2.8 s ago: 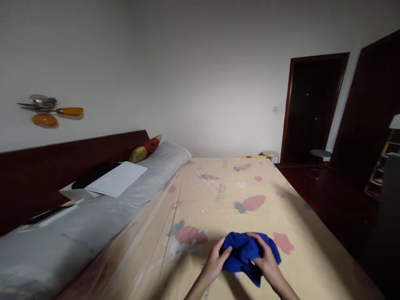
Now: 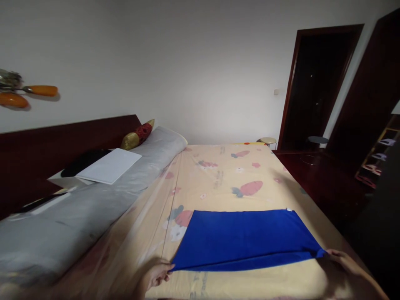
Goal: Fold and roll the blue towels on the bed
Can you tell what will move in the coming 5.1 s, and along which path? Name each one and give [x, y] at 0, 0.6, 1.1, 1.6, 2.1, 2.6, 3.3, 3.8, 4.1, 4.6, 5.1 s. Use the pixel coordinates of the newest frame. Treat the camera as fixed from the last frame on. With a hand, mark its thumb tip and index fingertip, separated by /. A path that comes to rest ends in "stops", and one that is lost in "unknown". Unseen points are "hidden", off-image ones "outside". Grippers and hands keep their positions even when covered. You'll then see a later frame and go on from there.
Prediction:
blue towel: [244, 238] [246, 246] [247, 242] stops
left hand: [180, 262]/[169, 269] [177, 277]/[162, 288] [208, 238]/[210, 229] [194, 256]/[190, 243] [233, 246]/[233, 231] [205, 224]/[202, 215] [202, 224]/[199, 215] [200, 222]/[199, 213] [237, 225]/[239, 215] [201, 223]/[198, 215] [224, 232]/[224, 221]

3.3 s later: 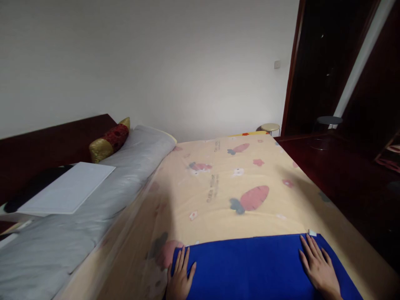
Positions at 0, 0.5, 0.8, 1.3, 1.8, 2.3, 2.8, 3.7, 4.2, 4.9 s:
left hand: [191, 265]/[188, 250] [189, 264]/[188, 249] [240, 265]/[243, 248] [190, 264]/[187, 250] [222, 283]/[221, 263] outside outside outside outside/[209, 299] outside
right hand: [301, 257]/[302, 239] [300, 255]/[302, 239] [249, 266]/[244, 250] [306, 261]/[307, 242] [277, 278]/[275, 256] unknown

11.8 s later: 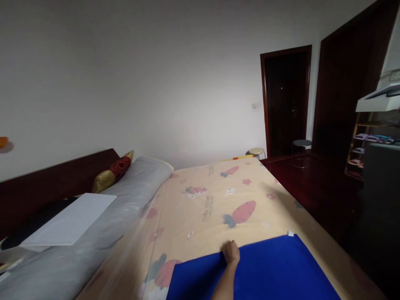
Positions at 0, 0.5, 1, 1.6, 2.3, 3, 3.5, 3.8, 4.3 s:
blue towel: hidden [231, 268] [205, 261] [216, 229] [238, 292] outside [241, 292] stops

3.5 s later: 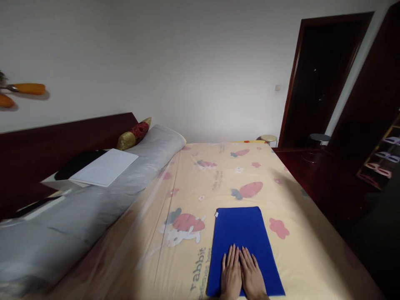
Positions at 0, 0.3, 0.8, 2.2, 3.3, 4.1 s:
left hand: [237, 265]/[240, 247] [237, 265]/[239, 248] [237, 264]/[240, 248] [238, 269]/[241, 252] [233, 235]/[235, 224] [224, 215]/[222, 205]
right hand: [240, 266]/[238, 251] [241, 267]/[238, 251] [240, 267]/[238, 252] [243, 270]/[243, 253] [236, 236]/[235, 229] [250, 214]/[253, 205]

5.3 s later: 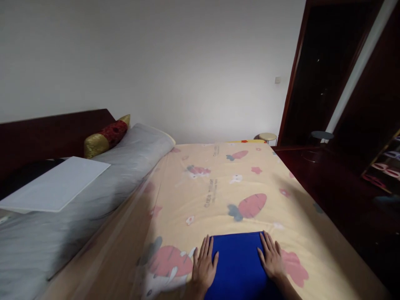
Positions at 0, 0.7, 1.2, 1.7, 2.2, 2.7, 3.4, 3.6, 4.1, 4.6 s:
blue towel: [239, 268] [239, 268] [239, 268] [239, 268] [239, 268] [243, 276] [244, 280] [244, 280] stops
left hand: [215, 253]/[213, 239] [243, 295]/[244, 275] unknown
right hand: [259, 250]/[262, 235] [245, 295]/[242, 274] outside outside outside outside outside outside outside outside

